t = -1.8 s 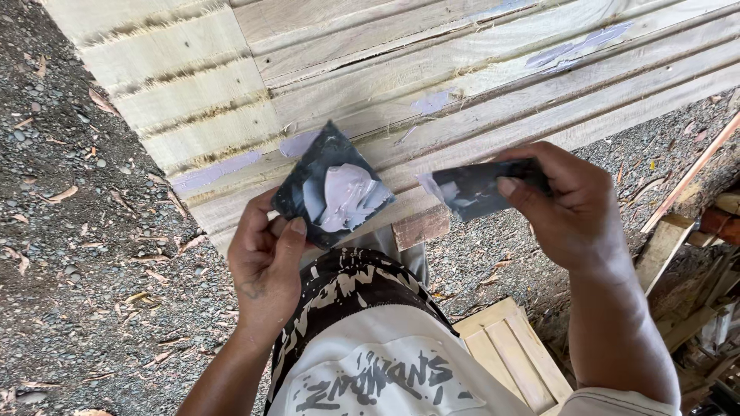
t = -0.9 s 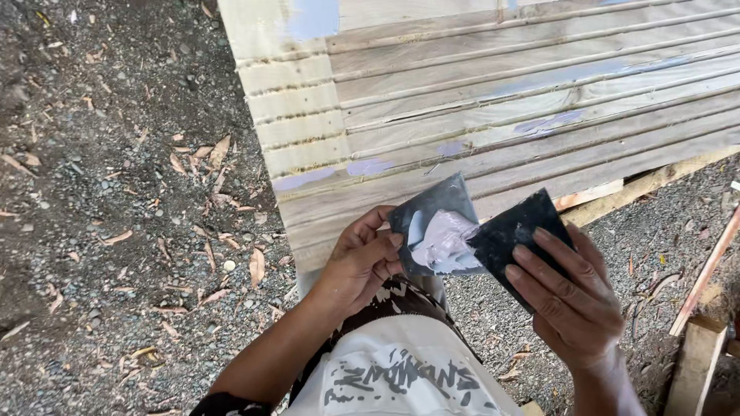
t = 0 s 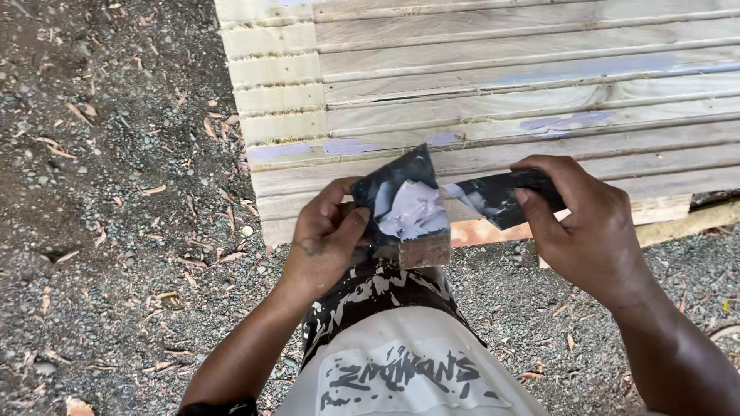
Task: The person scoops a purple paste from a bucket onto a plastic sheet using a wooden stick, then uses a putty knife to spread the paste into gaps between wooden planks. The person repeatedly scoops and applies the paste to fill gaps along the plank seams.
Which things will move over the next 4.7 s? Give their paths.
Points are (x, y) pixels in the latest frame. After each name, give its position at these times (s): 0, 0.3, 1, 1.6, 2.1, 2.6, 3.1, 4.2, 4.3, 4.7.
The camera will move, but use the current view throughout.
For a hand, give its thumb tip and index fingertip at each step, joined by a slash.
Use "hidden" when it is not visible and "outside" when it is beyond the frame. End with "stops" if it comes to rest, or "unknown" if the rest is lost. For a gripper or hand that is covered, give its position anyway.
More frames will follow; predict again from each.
metal scraper plate with a mound of purple putty: (400, 199) (409, 189) (428, 164) (298, 172) (272, 147) (298, 87) outside (389, 33) (402, 35) (414, 43)
dark flat putty knife blade: (504, 196) (495, 198) (486, 172) (342, 221) (303, 226) (294, 128) outside (317, 96) (327, 99) (366, 90)
left hand: (362, 209)/(372, 190) (375, 194)/(386, 178) (394, 179)/(403, 155) (264, 186)/(275, 160) (230, 144)/(255, 126) (246, 81)/(269, 65) outside outside/(399, 16) outside/(410, 19) (404, 2)/(423, 25)
right hand: (518, 190)/(519, 168) (507, 192)/(505, 174) (519, 190)/(508, 174) (352, 229)/(359, 209) (314, 231)/(328, 223) (293, 143)/(316, 136) (237, 1)/outside (322, 112)/(324, 119) (330, 116)/(332, 123) (352, 100)/(362, 108)

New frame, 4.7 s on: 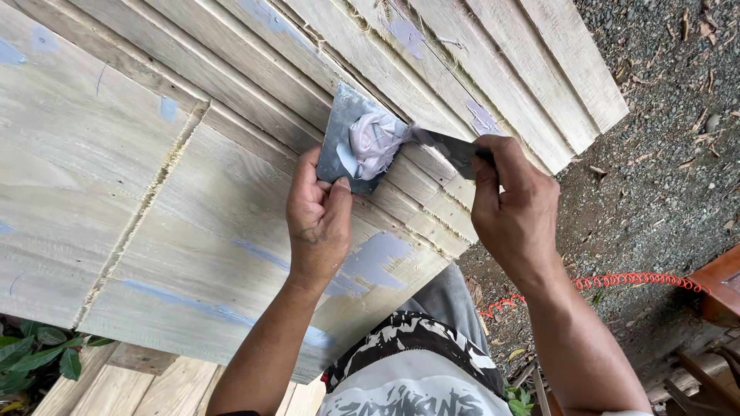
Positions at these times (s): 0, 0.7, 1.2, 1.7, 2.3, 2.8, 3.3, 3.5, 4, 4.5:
metal scraper plate with a mound of purple putty: (360, 140) (337, 134) (316, 123) (285, 118) (257, 119) (237, 125) (251, 129) (251, 136) (251, 134) (253, 140)
dark flat putty knife blade: (454, 153) (429, 145) (416, 128) (396, 121) (370, 108) (346, 114) (450, 152) (433, 134) (427, 140) (413, 150)
left hand: (346, 181)/(339, 147) (322, 175)/(310, 141) (303, 171)/(289, 135) (275, 170)/(257, 135) (249, 173)/(227, 133) (233, 176)/(206, 135) (245, 184)/(219, 142) (245, 191)/(219, 150) stops
right hand: (478, 160)/(479, 145) (457, 183)/(442, 156) (444, 162)/(430, 137) (411, 163)/(399, 131) (373, 150)/(360, 118) (358, 156)/(345, 121) (469, 169)/(467, 149) (452, 156)/(448, 137) (445, 170)/(441, 145) (414, 185)/(406, 156)

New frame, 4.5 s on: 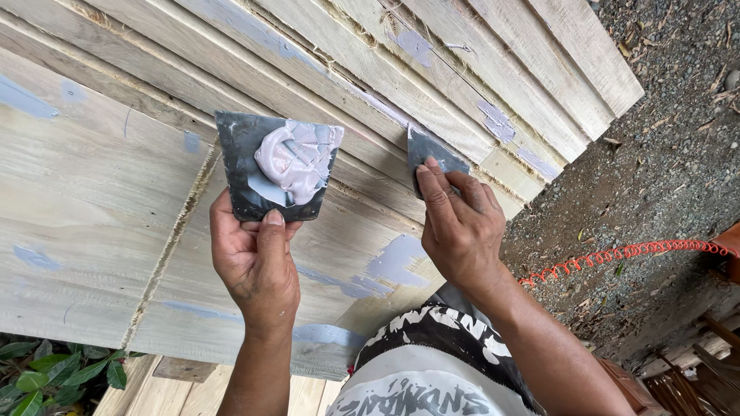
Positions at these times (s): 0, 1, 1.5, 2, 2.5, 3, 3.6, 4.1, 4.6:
metal scraper plate with a mound of purple putty: (277, 165) (411, 202) (410, 198) (254, 192) (244, 208) (233, 213) (224, 211) (224, 200) (321, 193)
dark flat putty knife blade: (431, 158) (464, 249) (451, 248) (402, 124) (356, 102) (353, 104) (322, 76) (395, 110) (484, 149)
left hand: (275, 214)/(250, 178) (395, 248)/(394, 207) (395, 235)/(391, 193) (244, 245)/(224, 199) (228, 264)/(206, 222) (217, 273)/(194, 230) (205, 271)/(184, 230) (206, 259)/(186, 221) (284, 215)/(276, 189)
right hand: (435, 192)/(426, 166) (496, 268)/(482, 255) (487, 257)/(470, 245) (434, 136)/(428, 116) (378, 134)/(367, 116) (375, 116)/(365, 104) (353, 110)/(333, 91) (415, 110)/(406, 93) (511, 143)/(508, 130)

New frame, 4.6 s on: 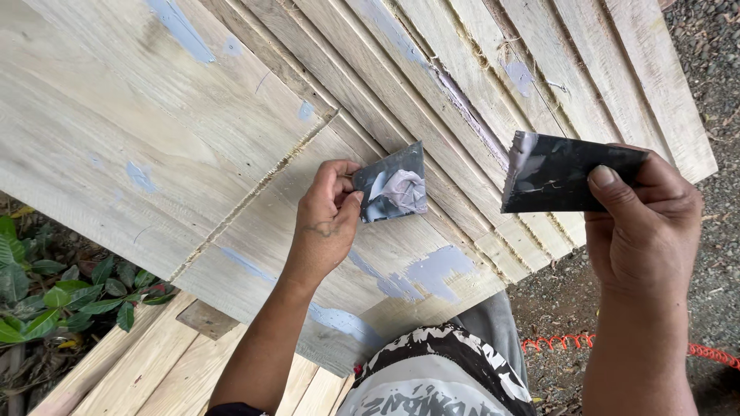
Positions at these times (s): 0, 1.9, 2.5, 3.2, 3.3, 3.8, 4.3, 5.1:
dark flat putty knife blade: (567, 174) (628, 231) (595, 226) (455, 86) (445, 79) (421, 77) (443, 113) (509, 231)
left hand: (358, 194)/(358, 169) outside (437, 39)/(438, 23) (358, 13)/(350, 24) (347, 40)/(333, 50) (264, 138)/(245, 150) (241, 198)/(240, 198) (357, 200)/(361, 189)
right hand: (595, 174)/(595, 162) (666, 243)/(666, 238) (627, 226)/(628, 216) (472, 98)/(465, 85) (466, 99)/(456, 85) (422, 112)/(414, 91) (467, 142)/(461, 123) (535, 224)/(532, 215)

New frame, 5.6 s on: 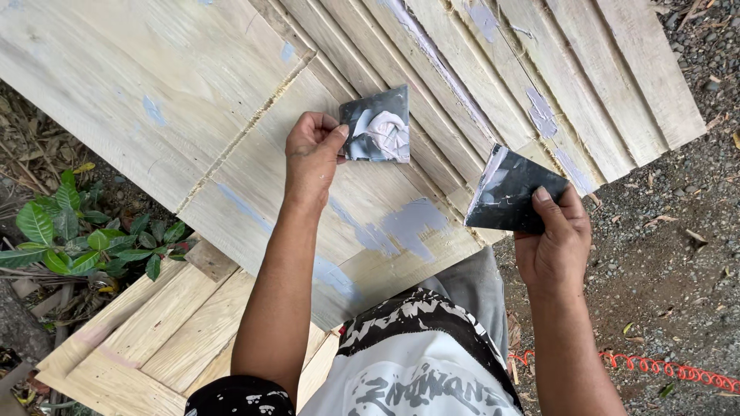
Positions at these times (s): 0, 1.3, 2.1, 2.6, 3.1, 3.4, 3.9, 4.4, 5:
metal scraper plate with a mound of purple putty: (376, 127) (345, 195) (379, 202) (361, 153) (319, 108) (317, 103) (313, 95) (300, 95) (294, 91)
dark flat putty knife blade: (512, 193) (472, 195) (422, 208) (379, 175) (415, 10) outside outside outside outside
left hand: (346, 127)/(339, 125) (300, 199)/(308, 196) (346, 215)/(357, 203) (328, 163)/(341, 149) (288, 120)/(299, 102) (286, 117)/(295, 97) (279, 113)/(289, 92) (266, 111)/(276, 92) (260, 107)/(270, 88)
right hand: (541, 190)/(542, 180) (505, 229)/(509, 225) (441, 209)/(426, 207) (410, 173)/(394, 164) outside outside outside outside outside

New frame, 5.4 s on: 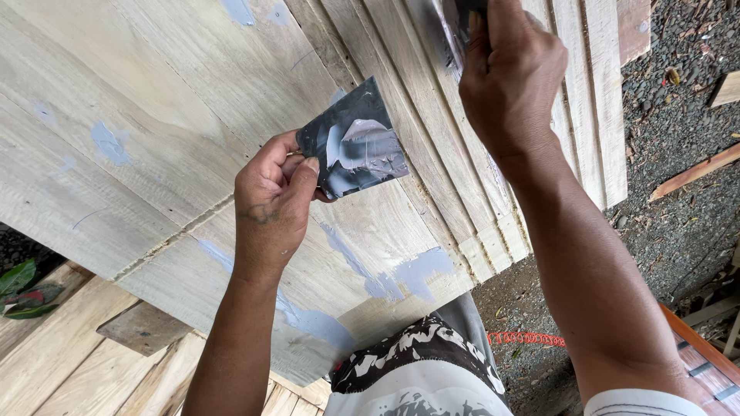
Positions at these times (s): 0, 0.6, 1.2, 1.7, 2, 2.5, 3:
metal scraper plate with a mound of purple putty: (353, 142) (347, 145) (367, 150) (364, 149) (354, 146) (342, 147) (330, 147)
dark flat putty knife blade: (466, 17) outside (534, 115) (477, 16) (459, 1) outside outside
left hand: (314, 161)/(324, 138) (309, 162)/(317, 139) (328, 165)/(337, 146) (327, 165)/(333, 146) (315, 164)/(322, 145) (304, 164)/(311, 147) (292, 165)/(299, 145)
right hand: (484, 13)/outside (466, 2)/outside (552, 118)/(555, 104) (490, 27)/(491, 29) (473, 12)/(472, 17) (464, 3)/(463, 6) outside

